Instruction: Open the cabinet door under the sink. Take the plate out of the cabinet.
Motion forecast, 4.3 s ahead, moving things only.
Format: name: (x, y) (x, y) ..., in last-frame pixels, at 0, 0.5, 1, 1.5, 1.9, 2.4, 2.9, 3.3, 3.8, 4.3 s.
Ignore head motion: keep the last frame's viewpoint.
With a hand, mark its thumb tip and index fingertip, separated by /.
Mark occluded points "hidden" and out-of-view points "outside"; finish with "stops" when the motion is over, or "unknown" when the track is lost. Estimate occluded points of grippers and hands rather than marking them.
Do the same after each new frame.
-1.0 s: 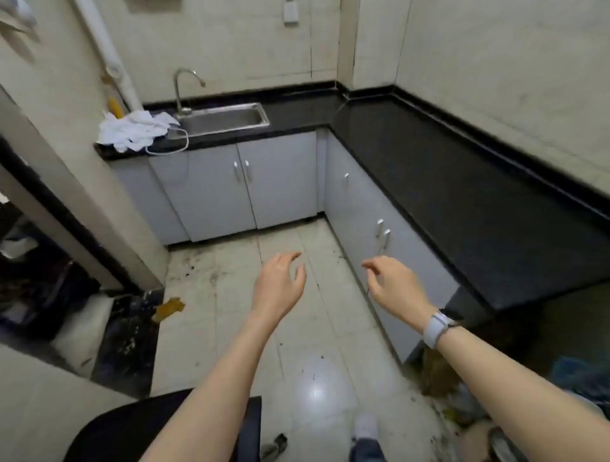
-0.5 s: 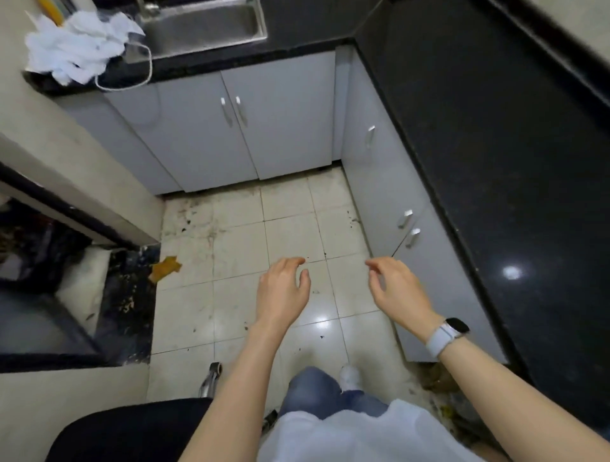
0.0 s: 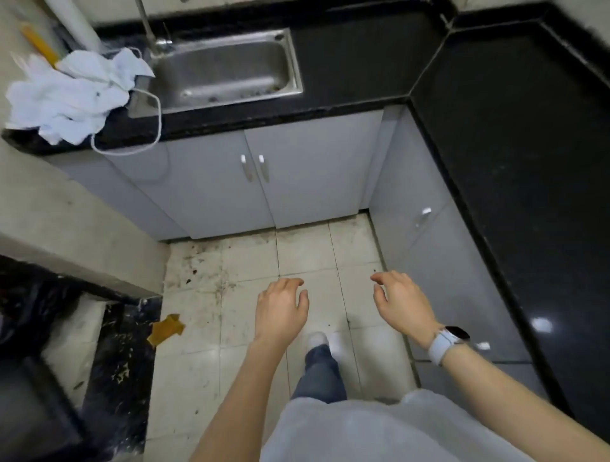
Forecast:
grey single-handle cabinet door: (402, 186) (402, 186) (402, 186) (402, 186) (403, 192) (368, 166) (362, 147) (360, 141) stops
white plate with red patterned rim: hidden hidden hidden hidden hidden (433, 181) (433, 181) (433, 181) (434, 183) (416, 187)
left hand: (302, 290)/(299, 280) (322, 164)/(322, 162) (377, 154)/(382, 155) (411, 214)/(423, 210) (400, 222)/(412, 219) (351, 161)/(361, 155) (330, 152)/(339, 132) (366, 200)/(378, 188) (383, 203)/(405, 192) (378, 196)/(384, 194)
right hand: (378, 286)/(373, 278) (374, 179)/(372, 178) (408, 191)/(408, 195) (434, 232)/(443, 253) (417, 231)/(432, 232) (338, 203)/(344, 189) (345, 196)/(346, 193) (388, 219)/(389, 215) (424, 209)/(428, 207) (404, 214)/(407, 218)

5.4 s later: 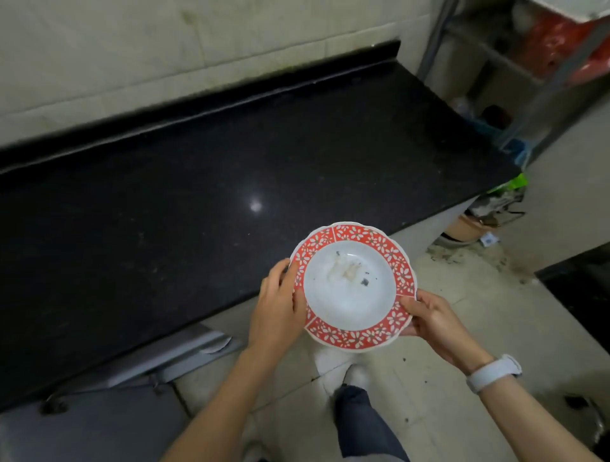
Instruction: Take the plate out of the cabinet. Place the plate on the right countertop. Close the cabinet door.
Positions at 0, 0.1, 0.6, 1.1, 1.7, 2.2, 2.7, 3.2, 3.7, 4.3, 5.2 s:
grey single-handle cabinet door: (100, 429) (100, 429) (100, 429) (100, 429) (100, 429) (100, 429) (100, 429) (100, 429) (100, 429) (107, 452) (171, 361)
white plate with red patterned rim: (351, 286) (399, 243) (455, 120) (431, 57) (405, 47) (407, 44) (411, 47) hidden hidden hidden hidden
left hand: (296, 288)/(296, 263) (335, 252)/(335, 227) (398, 139)/(392, 121) (386, 85)/(380, 72) (374, 74)/(361, 65) (374, 75)/(360, 67) (379, 168)/(362, 165) (367, 391)/(340, 387) outside outside outside
right hand: (392, 301)/(384, 301) (433, 265)/(422, 263) (473, 158)/(464, 159) (447, 92)/(440, 91) (417, 74)/(410, 80) (416, 66)/(411, 75) (407, 139)/(395, 142) (384, 308)/(371, 313) outside outside (137, 403)/(130, 363)

